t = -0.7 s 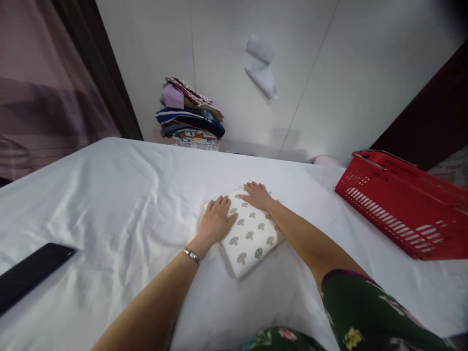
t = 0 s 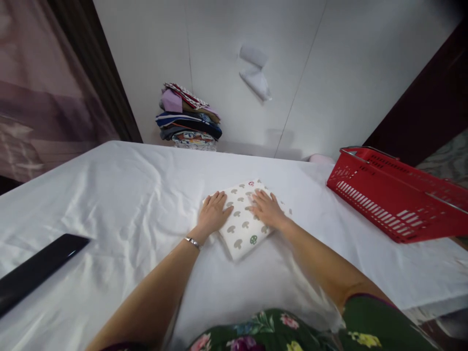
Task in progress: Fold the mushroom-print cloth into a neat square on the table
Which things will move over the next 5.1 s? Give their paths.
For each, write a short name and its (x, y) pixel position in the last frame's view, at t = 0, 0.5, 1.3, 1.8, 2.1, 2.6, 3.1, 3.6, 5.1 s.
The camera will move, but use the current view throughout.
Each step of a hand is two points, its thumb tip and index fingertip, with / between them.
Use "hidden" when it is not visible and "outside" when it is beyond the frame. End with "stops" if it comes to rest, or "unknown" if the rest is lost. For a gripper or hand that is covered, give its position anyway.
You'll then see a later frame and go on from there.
left hand: (231, 207)/(228, 196) (217, 203)/(215, 198) (223, 233)/(223, 237) (219, 222)/(220, 222) (222, 212)/(220, 218) (219, 212)/(216, 217) (219, 212)/(216, 218) (217, 212)/(216, 218) (225, 202)/(219, 192)
right hand: (251, 205)/(250, 196) (255, 221)/(249, 213) (234, 260)/(228, 237) (236, 254)/(227, 241) (232, 260)/(227, 243) (270, 212)/(267, 202) (281, 206)/(282, 201) (280, 205)/(278, 206) (244, 198)/(243, 188)

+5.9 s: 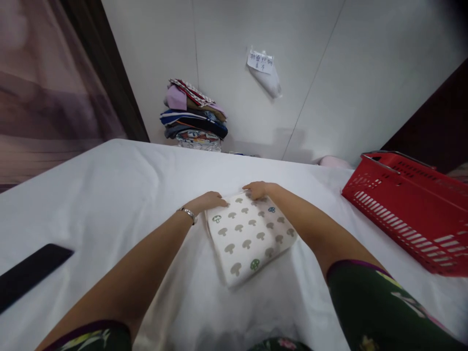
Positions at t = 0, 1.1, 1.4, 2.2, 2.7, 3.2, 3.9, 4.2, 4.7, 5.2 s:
white mushroom-print cloth: (249, 233) (251, 159) (236, 204) (236, 206) stops
left hand: (227, 204)/(224, 203) (225, 164)/(228, 150) (217, 227)/(227, 220) (224, 234)/(225, 231) (212, 234)/(214, 231) (207, 237)/(212, 233) (204, 239)/(208, 237) (205, 238)/(208, 236) (216, 235)/(220, 231) (219, 235)/(221, 232)
right hand: (253, 198)/(242, 190) (282, 162)/(271, 153) (263, 218)/(254, 214) (258, 233)/(252, 225) (252, 231)/(246, 226) (250, 230)/(244, 225) (269, 232)/(263, 224) (269, 231)/(263, 224) (250, 229)/(245, 225) (250, 231)/(246, 228)

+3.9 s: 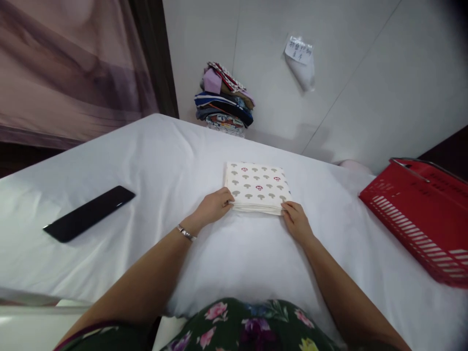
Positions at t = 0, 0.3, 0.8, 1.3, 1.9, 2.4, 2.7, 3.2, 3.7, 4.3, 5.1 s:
left hand: (231, 204)/(234, 204) (231, 204)/(234, 204) (241, 204)/(243, 202) (243, 204)/(244, 203) (244, 203)/(244, 202) (242, 204)/(244, 200) (242, 204)/(244, 201) (242, 204)/(244, 201) (240, 205)/(242, 203) (229, 193)/(228, 198) (229, 189)/(227, 184)
right hand: (285, 212)/(280, 204) (285, 210)/(280, 204) (269, 206)/(264, 202) (269, 207)/(265, 204) (269, 206)/(265, 203) (289, 210)/(289, 200) (289, 206)/(288, 197) (288, 205)/(289, 195) (291, 208)/(293, 203) (289, 210)/(290, 199) (249, 199)/(248, 185)

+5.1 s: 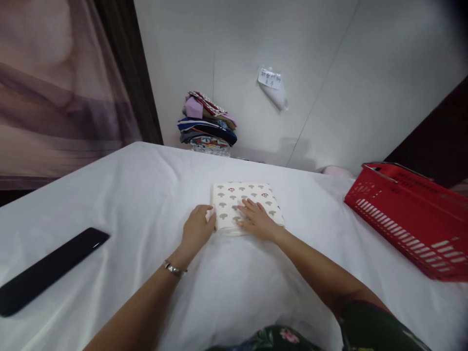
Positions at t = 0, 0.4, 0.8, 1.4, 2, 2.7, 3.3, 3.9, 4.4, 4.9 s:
white mushroom-print cloth: (246, 206) (244, 207) (245, 208) (245, 208) (246, 208) (244, 207) (245, 207) (240, 214) (242, 215) (242, 219)
left hand: (216, 214)/(215, 208) (232, 208)/(226, 197) (222, 195)/(216, 191) (221, 192)/(214, 191) (228, 189)/(221, 181) (236, 191)/(229, 183) (225, 209)/(214, 202) (220, 211)/(213, 203) (255, 242)/(258, 231) (255, 251)/(261, 240)
right hand: (238, 222)/(237, 206) (254, 201)/(255, 192) (272, 190)/(270, 190) (267, 189)/(268, 191) (266, 186)/(269, 186) (250, 194)/(251, 187) (276, 212)/(279, 204) (272, 231)/(270, 223) (268, 241)/(266, 238) (267, 241)/(263, 240)

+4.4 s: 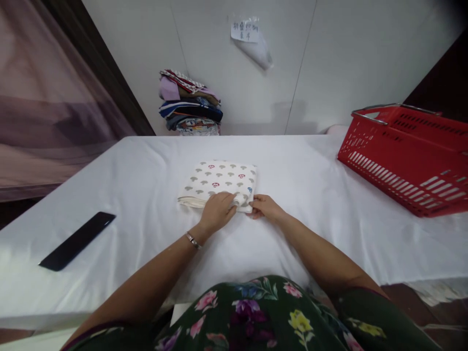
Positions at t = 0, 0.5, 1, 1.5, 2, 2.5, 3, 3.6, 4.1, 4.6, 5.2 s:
left hand: (234, 206)/(237, 197) (237, 213)/(242, 204) (224, 213)/(228, 203) (174, 198)/(177, 198) (190, 199)/(184, 191) (185, 199)/(185, 196) (206, 207)/(211, 206) (209, 203)/(209, 208) (207, 205)/(210, 202) (210, 207)/(213, 207) (205, 204)/(211, 203)
right hand: (248, 204)/(247, 202) (245, 203)/(243, 204) (242, 208)/(244, 204) (242, 209)/(245, 209) (230, 210)/(228, 206) (220, 204)/(219, 207) (221, 203)/(218, 207) (220, 201)/(217, 204) stops

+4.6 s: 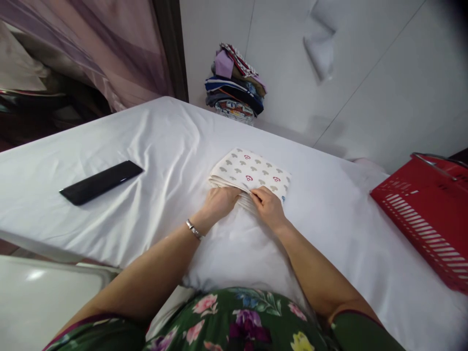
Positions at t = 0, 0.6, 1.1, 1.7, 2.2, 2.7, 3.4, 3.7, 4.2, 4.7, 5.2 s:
left hand: (238, 196)/(240, 196) (238, 190)/(241, 191) (240, 194)/(240, 199) (236, 194)/(236, 196) (238, 192)/(241, 195) (233, 199)/(237, 196) (236, 191)/(237, 194) (235, 199)/(239, 199) (238, 192)/(237, 196) (226, 190)/(224, 193) (227, 188)/(224, 195)
right hand: (253, 194)/(248, 194) (254, 194)/(250, 193) (253, 195)/(248, 192) (254, 195)/(250, 187) (249, 199)/(247, 187) (253, 196)/(249, 188) (251, 197)/(248, 190) (252, 197)/(249, 190) (247, 201)/(247, 190) (252, 194)/(250, 187) (244, 205)/(244, 192)

